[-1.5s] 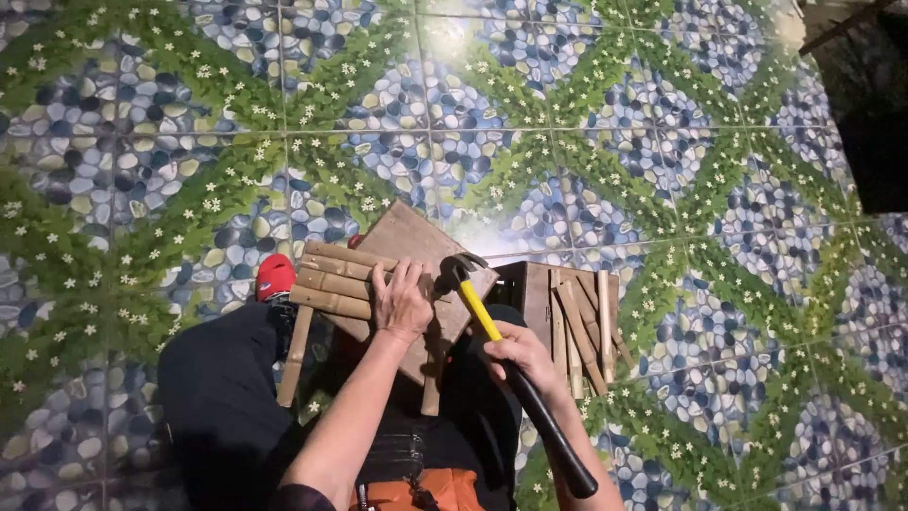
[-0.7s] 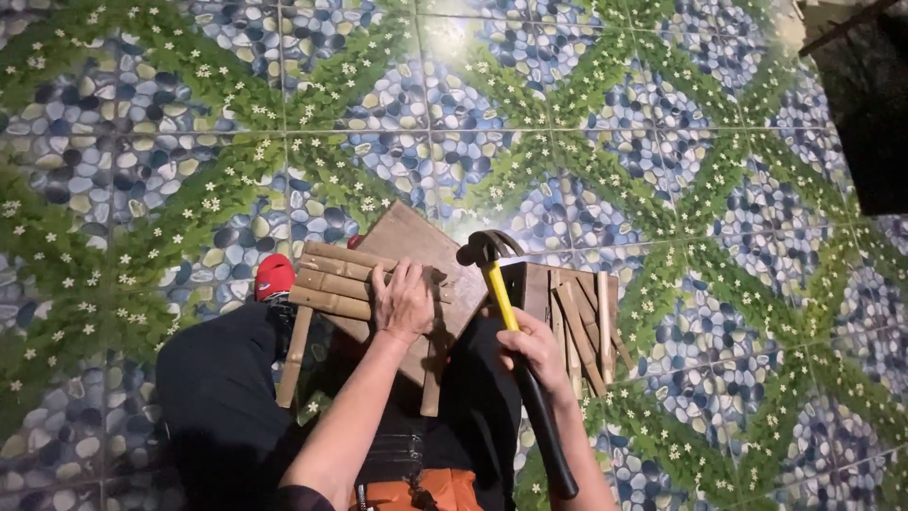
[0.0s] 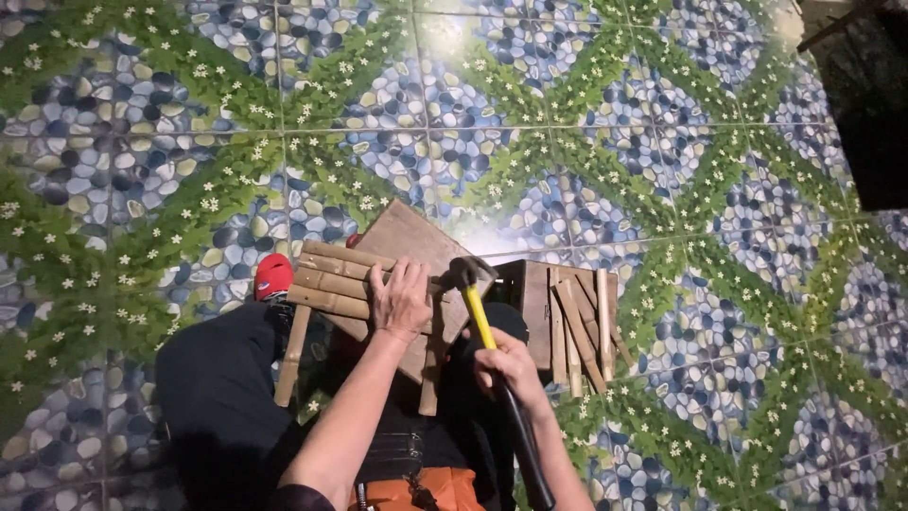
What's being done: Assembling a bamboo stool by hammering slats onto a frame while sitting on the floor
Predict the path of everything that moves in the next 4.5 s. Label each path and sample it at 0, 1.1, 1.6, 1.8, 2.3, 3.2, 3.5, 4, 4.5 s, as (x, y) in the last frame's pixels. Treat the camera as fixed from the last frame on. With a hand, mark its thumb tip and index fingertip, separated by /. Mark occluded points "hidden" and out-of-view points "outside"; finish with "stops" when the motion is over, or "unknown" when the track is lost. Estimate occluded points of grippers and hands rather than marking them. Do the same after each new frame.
claw hammer with yellow and black handle: (487, 338) (483, 338) (487, 338) (476, 348) (508, 362) (488, 371) (524, 378) (568, 382) (584, 393)
bamboo slat panel on two crosspieces: (365, 288) (366, 289) (367, 290) (366, 287) (367, 292) (370, 328) (354, 345) (399, 332) (457, 316)
left hand: (423, 284)/(427, 271) (429, 281)/(429, 277) (425, 282)/(428, 275) (428, 285)/(428, 275) (402, 337)/(422, 262) (410, 334)/(391, 325) (417, 340)/(404, 334) (398, 335)/(381, 352) (447, 329)/(445, 322)
right hand: (480, 357)/(469, 341) (472, 358)/(467, 345) (475, 358)/(468, 342) (469, 369)/(461, 359) (497, 379)/(485, 356) (475, 393)/(461, 361) (508, 400)/(493, 362) (553, 400)/(544, 358) (560, 414)/(555, 370)

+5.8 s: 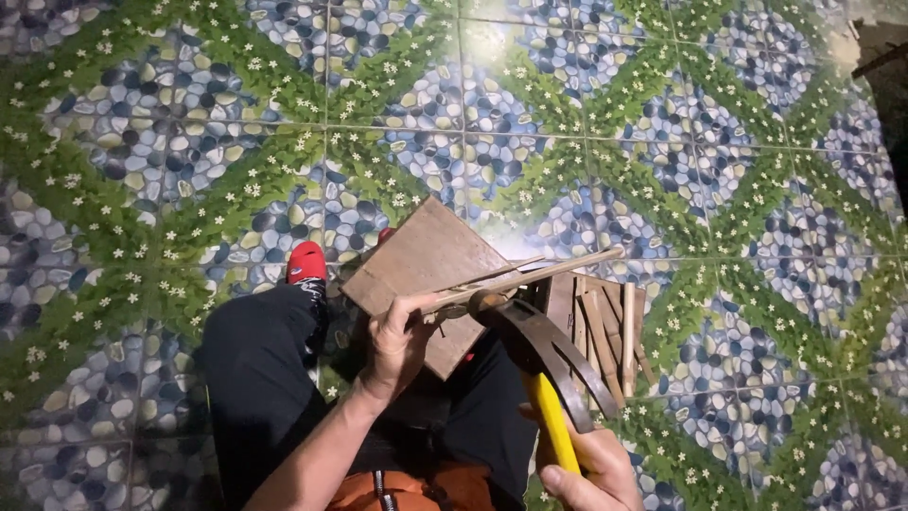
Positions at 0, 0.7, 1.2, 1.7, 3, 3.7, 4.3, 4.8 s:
claw hammer with yellow and black handle: (562, 446) (544, 419) (546, 409) (570, 424) (571, 394) (575, 399) (568, 394) (579, 398)
bamboo slat panel on two crosspieces: (461, 295) (449, 300) (450, 302) (458, 295) (390, 275) (393, 307) stops
left hand: (442, 313)/(434, 298) (421, 317)/(434, 303) (433, 317)/(432, 299) (443, 299)/(449, 290) (410, 256)/(436, 275) (437, 295)/(446, 309) stops
right hand: (542, 461)/(519, 411) (529, 430)/(505, 385) (534, 424)/(521, 378) (551, 436)/(534, 382) (553, 407)/(547, 361) (562, 416)/(540, 373) stops

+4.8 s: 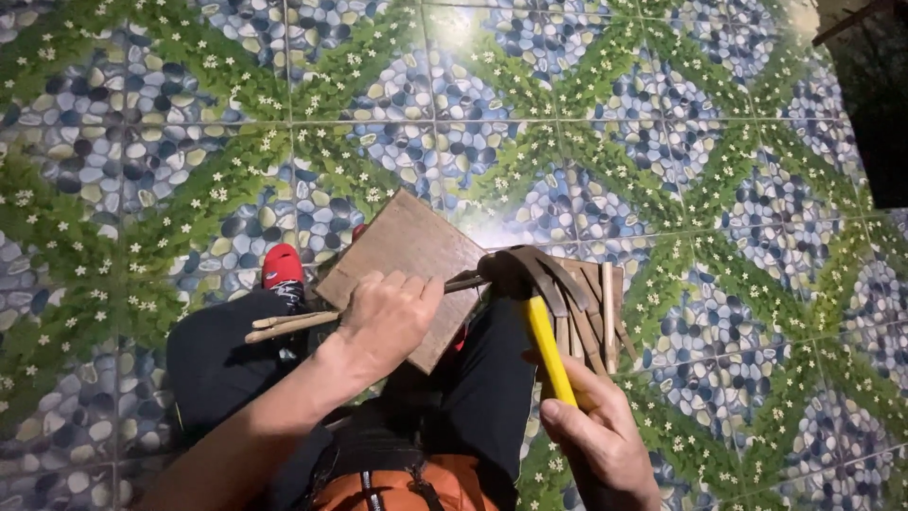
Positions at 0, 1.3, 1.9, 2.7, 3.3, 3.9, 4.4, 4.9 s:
claw hammer with yellow and black handle: (560, 383) (552, 374) (525, 356) (505, 329) (512, 319) (521, 312) (528, 305) (517, 305)
bamboo slat panel on two crosspieces: (366, 307) (357, 296) (373, 292) (386, 284) stops
left hand: (408, 290)/(421, 303) (393, 273)/(416, 275) (419, 270)/(440, 266) (423, 317)/(426, 250) (431, 326)/(433, 255) (449, 328)/(434, 260) stops
right hand: (542, 396)/(522, 355) (539, 395)/(519, 353) (511, 372)/(498, 346) (492, 337)/(487, 322) (503, 331)/(495, 316) (513, 321)/(504, 318) (518, 315)/(511, 318) (508, 316)/(504, 320)

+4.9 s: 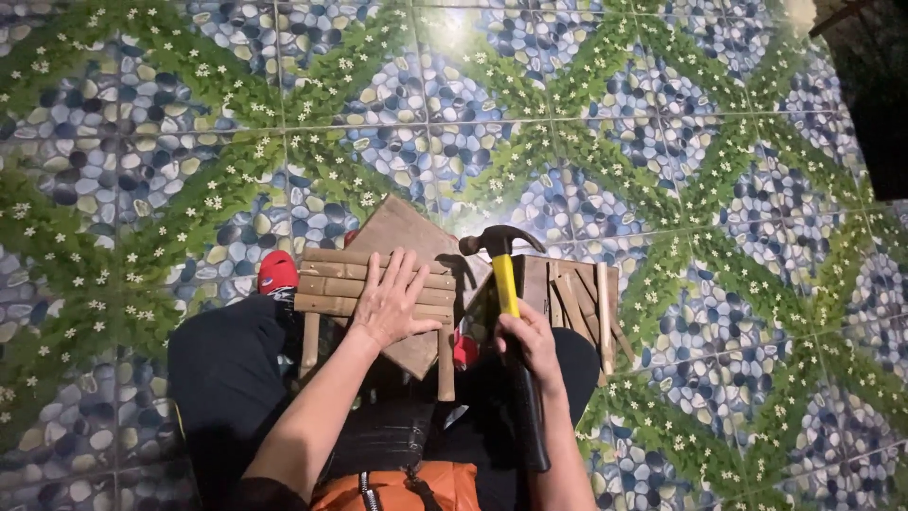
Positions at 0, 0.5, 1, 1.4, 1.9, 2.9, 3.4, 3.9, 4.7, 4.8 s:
claw hammer with yellow and black handle: (509, 305) (519, 305) (516, 299) (505, 307) (504, 294) (499, 291) (502, 292) (504, 287) (514, 267) (514, 265)
right hand: (500, 316)/(496, 320) (506, 316)/(506, 321) (502, 317)/(498, 311) (494, 324)/(489, 320) (491, 316)/(484, 313) (488, 313)/(482, 308) (495, 313)/(487, 312) (500, 305)/(490, 303) (503, 288)/(495, 286) (500, 286)/(493, 283)

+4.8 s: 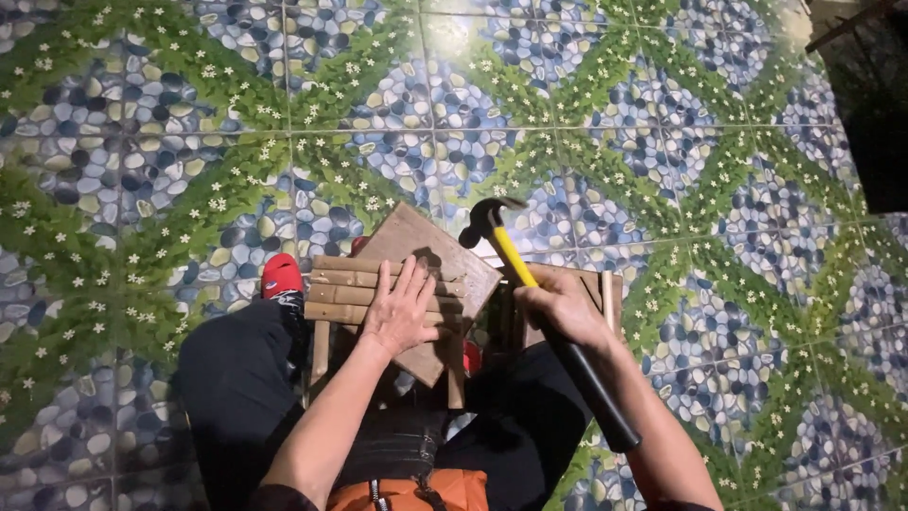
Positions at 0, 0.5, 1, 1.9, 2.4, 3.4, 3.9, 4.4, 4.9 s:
claw hammer with yellow and black handle: (526, 278) (529, 282) (532, 287) (508, 311) (506, 317) (510, 310) (513, 305) (515, 309) (519, 296)
right hand: (512, 299)/(505, 295) (517, 303)/(507, 289) (516, 307)/(508, 290) (495, 331)/(486, 308) (497, 335)/(487, 308) (498, 330)/(494, 304) (503, 322)/(499, 295) (502, 328)/(499, 295) (504, 316)/(498, 285)

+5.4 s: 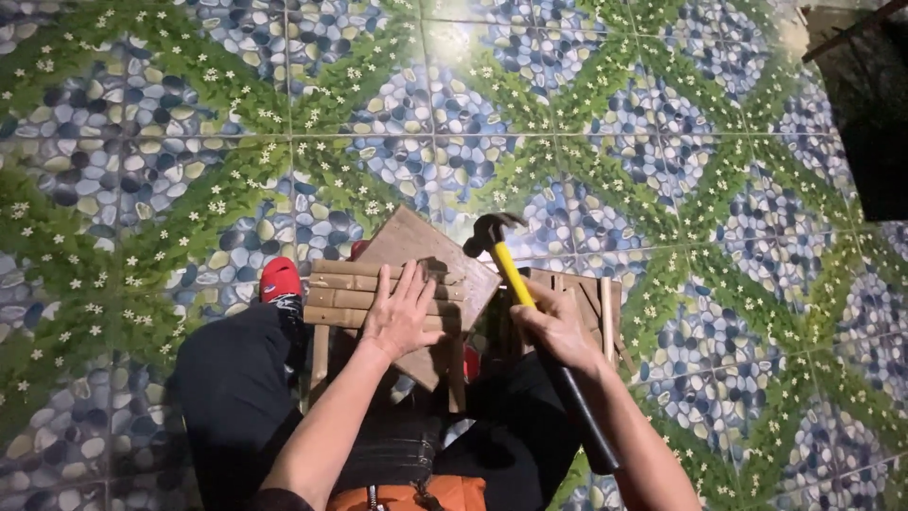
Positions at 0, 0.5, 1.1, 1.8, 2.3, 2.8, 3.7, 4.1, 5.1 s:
claw hammer with yellow and black handle: (524, 297) (525, 297) (512, 309) (512, 310) (511, 309) (511, 310) (527, 330) (507, 336) (517, 332)
right hand: (510, 318)/(505, 286) (508, 315)/(505, 285) (500, 326)/(495, 294) (498, 329)/(489, 298) (500, 325)/(492, 294) (496, 326)/(489, 295) (517, 338)/(513, 324) (497, 344)/(493, 325) (505, 341)/(501, 326)

